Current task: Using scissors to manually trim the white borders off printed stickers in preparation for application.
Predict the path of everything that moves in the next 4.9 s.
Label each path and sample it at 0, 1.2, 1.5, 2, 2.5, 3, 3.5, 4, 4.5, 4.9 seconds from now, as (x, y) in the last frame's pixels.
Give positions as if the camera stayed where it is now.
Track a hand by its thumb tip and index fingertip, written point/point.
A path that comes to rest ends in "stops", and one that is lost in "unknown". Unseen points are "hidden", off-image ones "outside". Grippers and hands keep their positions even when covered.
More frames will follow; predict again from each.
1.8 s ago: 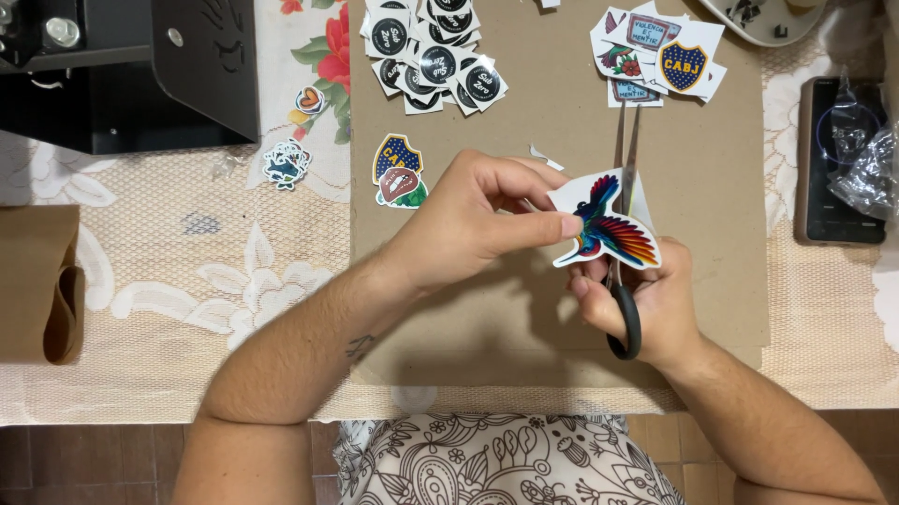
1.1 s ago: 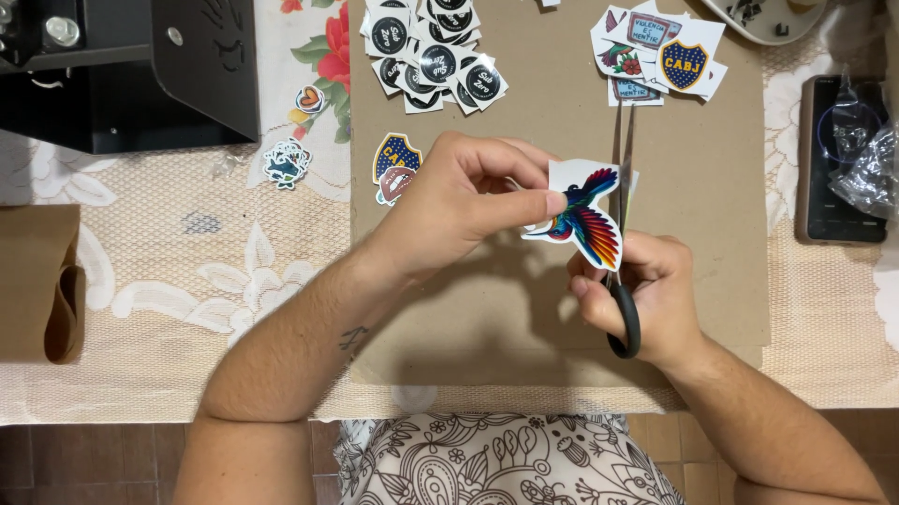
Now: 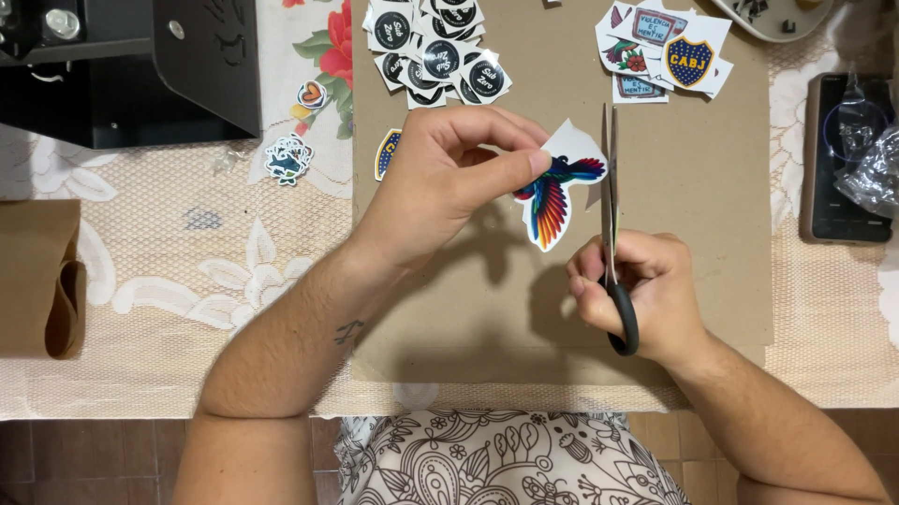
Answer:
black-handled scissors: (611, 241) (658, 202) (635, 234) (602, 247) (605, 242) (606, 242) (604, 241) (603, 240) (608, 242) (610, 247)
colorful hummingbird sticker: (555, 180) (591, 198) (568, 190) (564, 193) (567, 194) (567, 193) (565, 191) (563, 179) (573, 173) (580, 184)
left hand: (548, 160)/(544, 163) (614, 218)/(607, 221) (587, 192)/(580, 199) (581, 189)/(578, 216) (584, 198)/(575, 229) (586, 196)/(580, 220) (579, 193)/(575, 209) (575, 184)/(582, 190) (578, 190)/(582, 201) (587, 204)/(581, 216)
right hand: (574, 281)/(598, 293) (608, 213)/(614, 229) (567, 269)/(585, 259) (534, 281)/(563, 276) (543, 275)/(580, 287) (544, 274)/(582, 285) (547, 275)/(580, 287) (547, 274)/(583, 291) (555, 275)/(586, 292) (559, 277)/(586, 288)

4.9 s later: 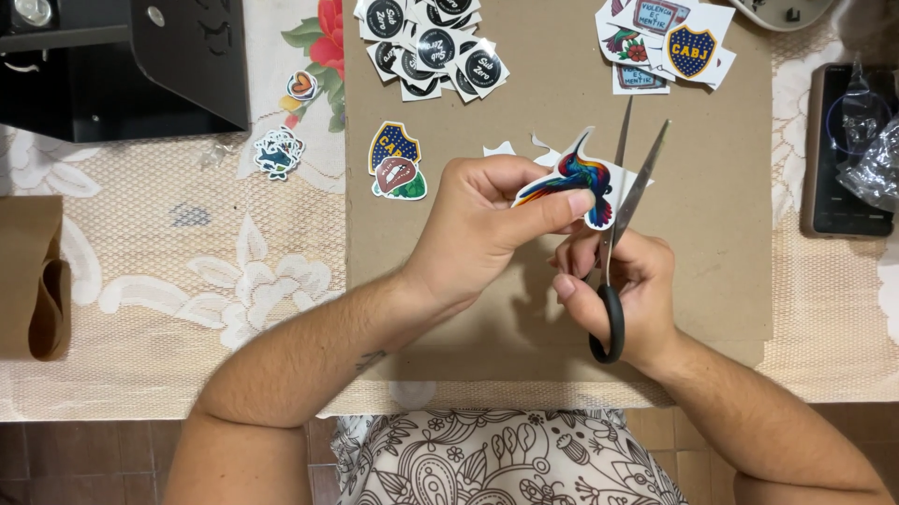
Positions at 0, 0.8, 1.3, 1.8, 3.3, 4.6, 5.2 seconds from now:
black-handled scissors: (610, 244) (598, 251) (595, 254) (596, 256) (613, 249) stops
colorful hummingbird sticker: (580, 180) (571, 189) (571, 197) (571, 202) (582, 215) (585, 193) (576, 205)
left hand: (588, 201)/(581, 212) (576, 208)/(582, 200) (577, 217)/(577, 219) (578, 225)/(576, 230) (592, 237)/(571, 258) (586, 202)/(592, 195) (590, 214)/(585, 239)
right hand: (557, 274)/(585, 285) (552, 291)/(582, 302) (554, 294)/(583, 299) (554, 295)/(582, 298) (566, 280)/(594, 291) stops

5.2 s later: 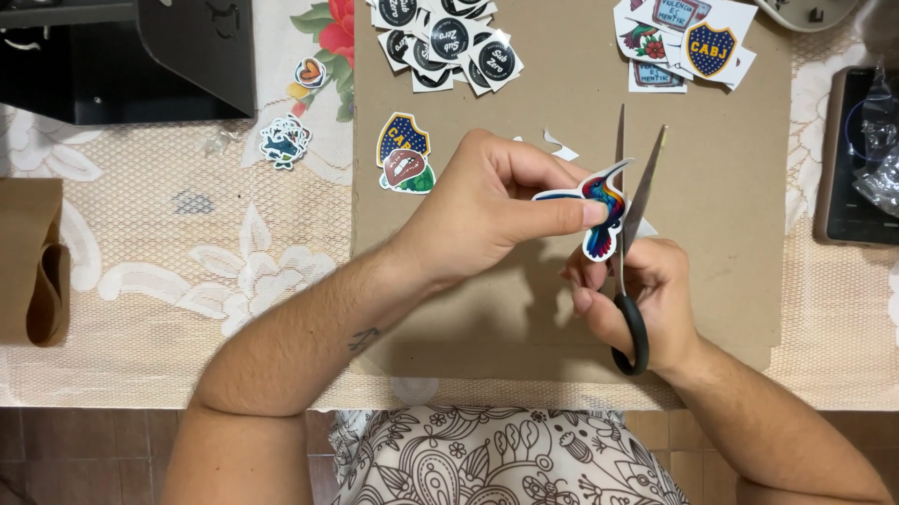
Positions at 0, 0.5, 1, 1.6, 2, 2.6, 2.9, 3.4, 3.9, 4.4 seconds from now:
black-handled scissors: (622, 250) (626, 248) (624, 245) (624, 244) (622, 244) (622, 241) (621, 242) (619, 240) (666, 209) (670, 183)
colorful hummingbird sticker: (596, 205) (601, 205) (606, 205) (602, 196) (594, 192) (594, 191) (591, 191) (588, 184) (577, 165) (568, 208)
left hand: (610, 214)/(603, 240) (611, 214)/(607, 233) (606, 217)/(609, 211) (603, 205)/(607, 199) (603, 197)/(602, 190) (602, 192)/(593, 198) (602, 192)/(599, 194) (599, 184)/(591, 195) (587, 168)/(582, 159) (571, 186)/(566, 177)
right hand: (573, 285)/(597, 294) (577, 285)/(600, 292) (578, 281)/(601, 290) (578, 280)/(608, 294) (576, 281)/(609, 296) (573, 277)/(605, 294) (572, 279)/(603, 296) (570, 278)/(601, 296) (600, 229)/(625, 239) (600, 192)/(635, 191)

